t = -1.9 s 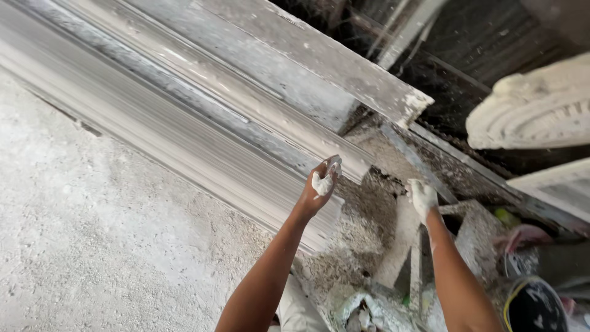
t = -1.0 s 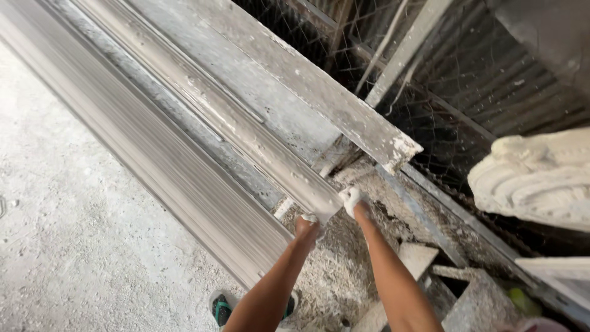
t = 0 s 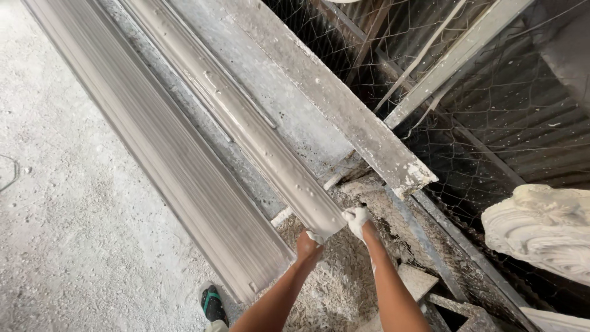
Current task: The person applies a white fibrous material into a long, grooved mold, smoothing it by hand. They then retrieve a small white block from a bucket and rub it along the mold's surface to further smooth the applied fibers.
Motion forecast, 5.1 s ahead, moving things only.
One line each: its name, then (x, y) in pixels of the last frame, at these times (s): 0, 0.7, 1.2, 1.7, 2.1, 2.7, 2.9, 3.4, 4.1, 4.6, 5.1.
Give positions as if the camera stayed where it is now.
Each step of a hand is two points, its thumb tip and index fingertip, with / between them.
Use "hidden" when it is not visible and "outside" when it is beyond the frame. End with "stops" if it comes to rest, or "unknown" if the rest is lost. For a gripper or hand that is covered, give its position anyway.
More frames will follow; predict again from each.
narrow long plaster-coated mold: (235, 113) (232, 114) (208, 96) (208, 96) hidden hidden hidden hidden hidden hidden hidden
left hand: (322, 234)/(319, 229) (326, 232)/(320, 212) (321, 295)/(318, 275) outside outside outside outside outside outside outside outside
right hand: (340, 210)/(341, 211) (336, 203)/(336, 204) (374, 308)/(369, 305) outside outside outside outside outside outside outside outside

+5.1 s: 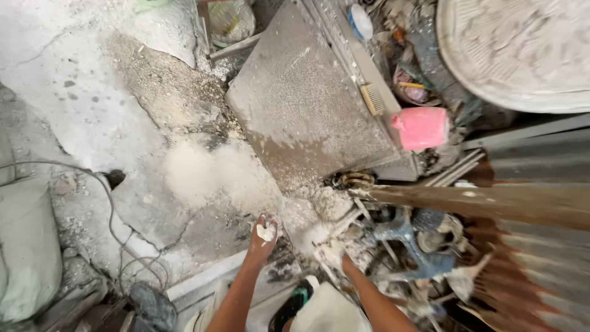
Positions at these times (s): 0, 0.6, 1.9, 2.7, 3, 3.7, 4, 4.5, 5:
left hand: (267, 211)/(274, 215) (301, 208)/(301, 205) (334, 191)/(332, 187) (324, 214)/(325, 203) (333, 223)/(328, 215) (336, 191)/(333, 190) (342, 201)/(347, 196) (357, 235)/(327, 209) (340, 193)/(335, 191)
right hand: (316, 247)/(317, 247) (307, 191)/(307, 191) (324, 208)/(321, 207) (321, 193)/(318, 194) (327, 181)/(319, 182) (316, 213)/(335, 199) (326, 200)/(326, 196) (319, 180)/(316, 185) (309, 220)/(333, 209)

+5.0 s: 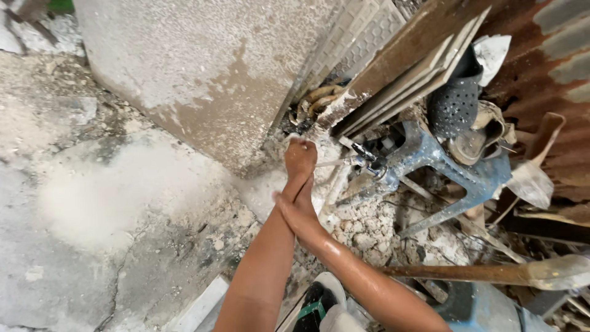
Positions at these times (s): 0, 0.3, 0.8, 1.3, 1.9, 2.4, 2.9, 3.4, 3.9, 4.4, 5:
left hand: (311, 135)/(303, 138) (329, 176)/(332, 167) (395, 177)/(377, 180) (59, 261)/(64, 236) unknown
right hand: (278, 193)/(308, 161) (308, 143)/(307, 153) (287, 165)/(272, 167) (215, 46)/(252, 73) outside unknown

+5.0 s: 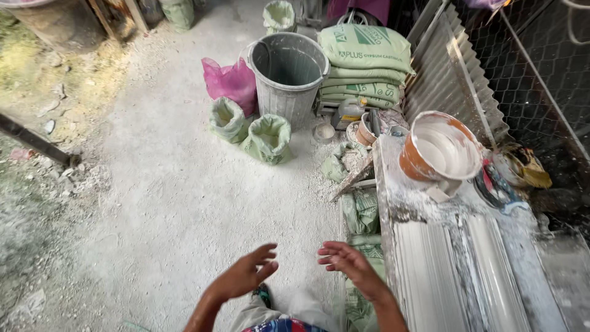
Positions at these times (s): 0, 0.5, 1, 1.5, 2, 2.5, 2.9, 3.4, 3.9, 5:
bundle of white fibers: hidden (285, 96) (285, 96) (285, 96) (285, 96) (285, 98) (291, 78) (295, 18) (315, 35) outside
left hand: (274, 267)/(273, 249) (258, 185)/(251, 181) (271, 118)/(269, 120) (288, 91)/(284, 94) (297, 122)/(283, 111) (281, 116)/(281, 115) (289, 104)/(291, 105) (306, 57)/(309, 48) (308, 40)/(300, 19) (307, 56)/(307, 46)
right hand: (337, 260)/(327, 248) (320, 177)/(319, 176) (312, 112)/(311, 112) (313, 103)/(312, 101) (314, 143)/(313, 140) (312, 157)/(316, 152) (296, 109)/(299, 97) (303, 66)/(300, 52) (316, 66)/(318, 59) (328, 0)/outside

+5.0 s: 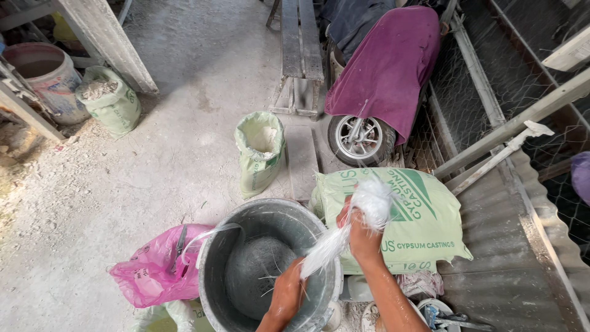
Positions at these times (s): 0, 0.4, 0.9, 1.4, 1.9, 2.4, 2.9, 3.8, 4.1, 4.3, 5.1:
bundle of white fibers: (350, 224) (375, 218) outside outside hidden hidden hidden hidden hidden hidden hidden
left hand: (304, 276)/(305, 259) (279, 269)/(271, 264) outside/(337, 327) outside unknown
right hand: (349, 205)/(356, 188) (378, 196)/(388, 176) (340, 320)/(338, 302) outside unknown

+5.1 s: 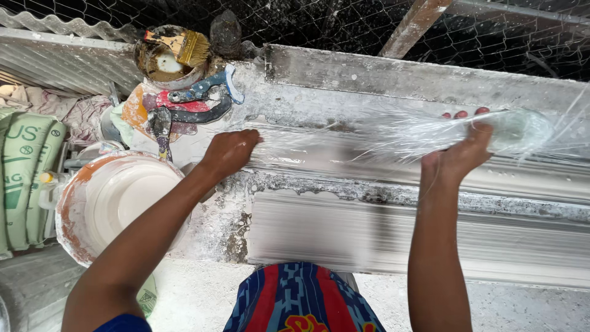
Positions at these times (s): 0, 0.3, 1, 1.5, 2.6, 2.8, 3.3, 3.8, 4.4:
bundle of white fibers: (456, 135) (393, 155) (393, 152) (494, 140) (568, 121) (482, 155) (561, 143) outside outside
left hand: (252, 142)/(250, 141) (300, 140)/(297, 124) (311, 156)/(309, 147) (294, 151)/(281, 137) (323, 160)/(310, 152) (408, 178)/(396, 161) (363, 155)/(349, 142) (357, 166)/(344, 162) (400, 165)/(391, 167)
right hand: (484, 120)/(479, 114) (418, 133)/(418, 123) (415, 129)/(422, 114) (505, 125)/(514, 121) (588, 110)/(583, 95) (495, 141)/(508, 122) (577, 131)/(578, 115) outside outside

